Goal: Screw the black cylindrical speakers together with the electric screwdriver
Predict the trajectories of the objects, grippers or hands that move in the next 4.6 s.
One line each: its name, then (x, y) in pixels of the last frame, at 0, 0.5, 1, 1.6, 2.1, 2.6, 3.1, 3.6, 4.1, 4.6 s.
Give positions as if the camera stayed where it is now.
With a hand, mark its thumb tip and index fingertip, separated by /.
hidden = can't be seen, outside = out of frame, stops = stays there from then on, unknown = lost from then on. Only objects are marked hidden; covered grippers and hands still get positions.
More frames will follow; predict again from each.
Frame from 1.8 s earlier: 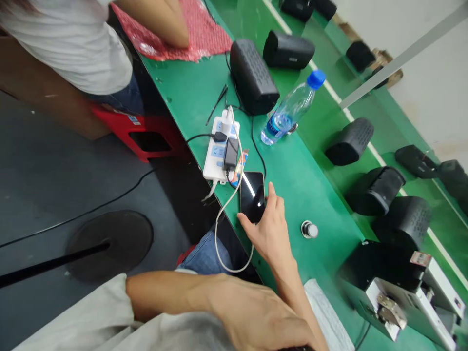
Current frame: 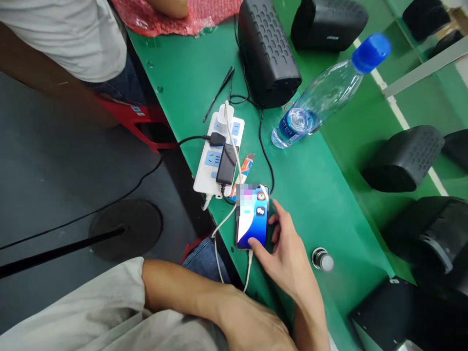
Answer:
right hand: (254, 236)/(273, 201) (253, 236)/(278, 199) (254, 235)/(274, 198) (253, 242)/(257, 210) (256, 251)/(255, 218) (262, 246)/(268, 205) (257, 244)/(268, 204) (263, 241)/(269, 202) (250, 225)/(276, 193) (250, 232)/(275, 193)

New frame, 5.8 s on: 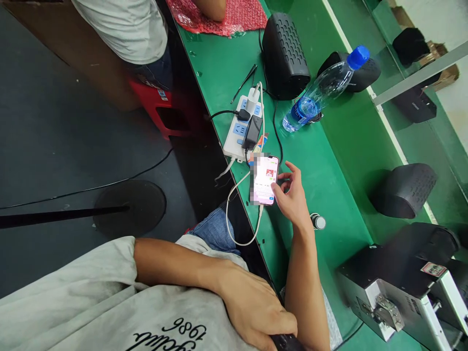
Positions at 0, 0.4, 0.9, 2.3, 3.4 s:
black electric screwdriver: (286, 343) (286, 343) (287, 345) outside hidden
left hand: outside/(279, 345) outside/(279, 343) outside/(278, 344) outside outside
right hand: (273, 184)/(284, 163) (274, 185)/(284, 163) (274, 192)/(283, 167) (263, 203)/(281, 173) (252, 191)/(284, 168)

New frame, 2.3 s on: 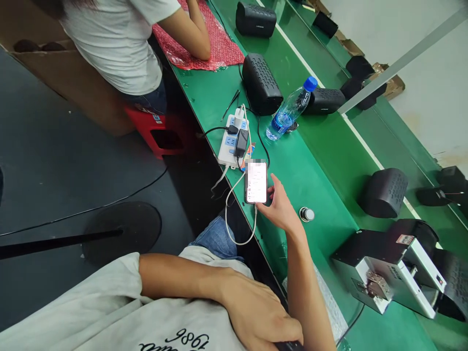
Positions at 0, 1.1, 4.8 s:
left hand: outside outside (300, 315)/(342, 272)
right hand: (257, 203)/(270, 176) (247, 194)/(272, 171) unknown

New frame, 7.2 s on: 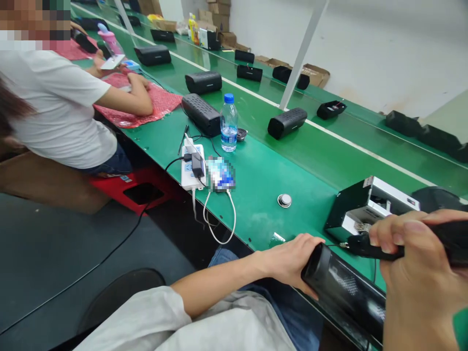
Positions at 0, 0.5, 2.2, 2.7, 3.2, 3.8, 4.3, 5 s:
black electric screwdriver: (417, 244) hidden outside outside outside outside outside outside
black cylindrical speaker: (347, 297) (364, 300) (363, 299) (363, 306) (359, 299) stops
left hand: (323, 309)/(331, 245) (317, 295)/(334, 245) (317, 295)/(334, 246) (327, 309)/(332, 248) (321, 305)/(332, 247) (314, 294)/(332, 246) (316, 291)/(332, 246) (316, 290)/(331, 245)

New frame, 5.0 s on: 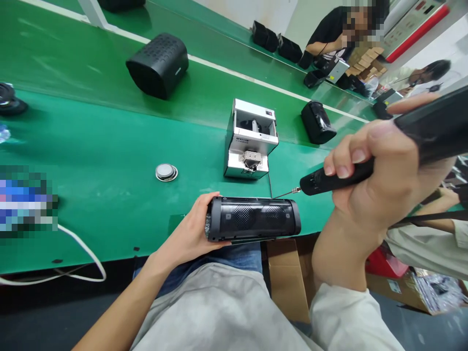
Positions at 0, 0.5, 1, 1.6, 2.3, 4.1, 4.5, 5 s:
black electric screwdriver: (395, 148) hidden hidden (371, 59) (431, 162) (430, 72) (378, 73) (359, 124)
left hand: (226, 238)/(219, 195) (233, 250)/(220, 195) (229, 243)/(219, 195) (226, 241)/(219, 195) (226, 239)/(218, 195) (226, 239)/(219, 195) (228, 241)/(217, 190) (232, 250)/(213, 188)

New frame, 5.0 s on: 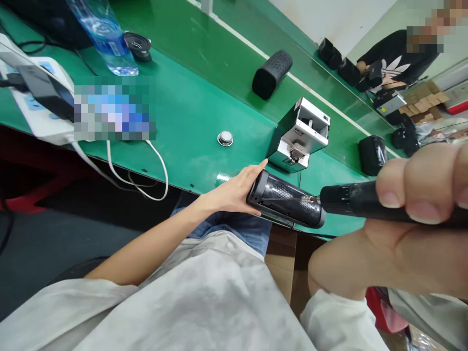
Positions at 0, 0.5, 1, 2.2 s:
black electric screwdriver: (456, 116) (430, 148) (393, 192) (464, 91)
black cylindrical speaker: (287, 201) (276, 200) (275, 200) (288, 200)

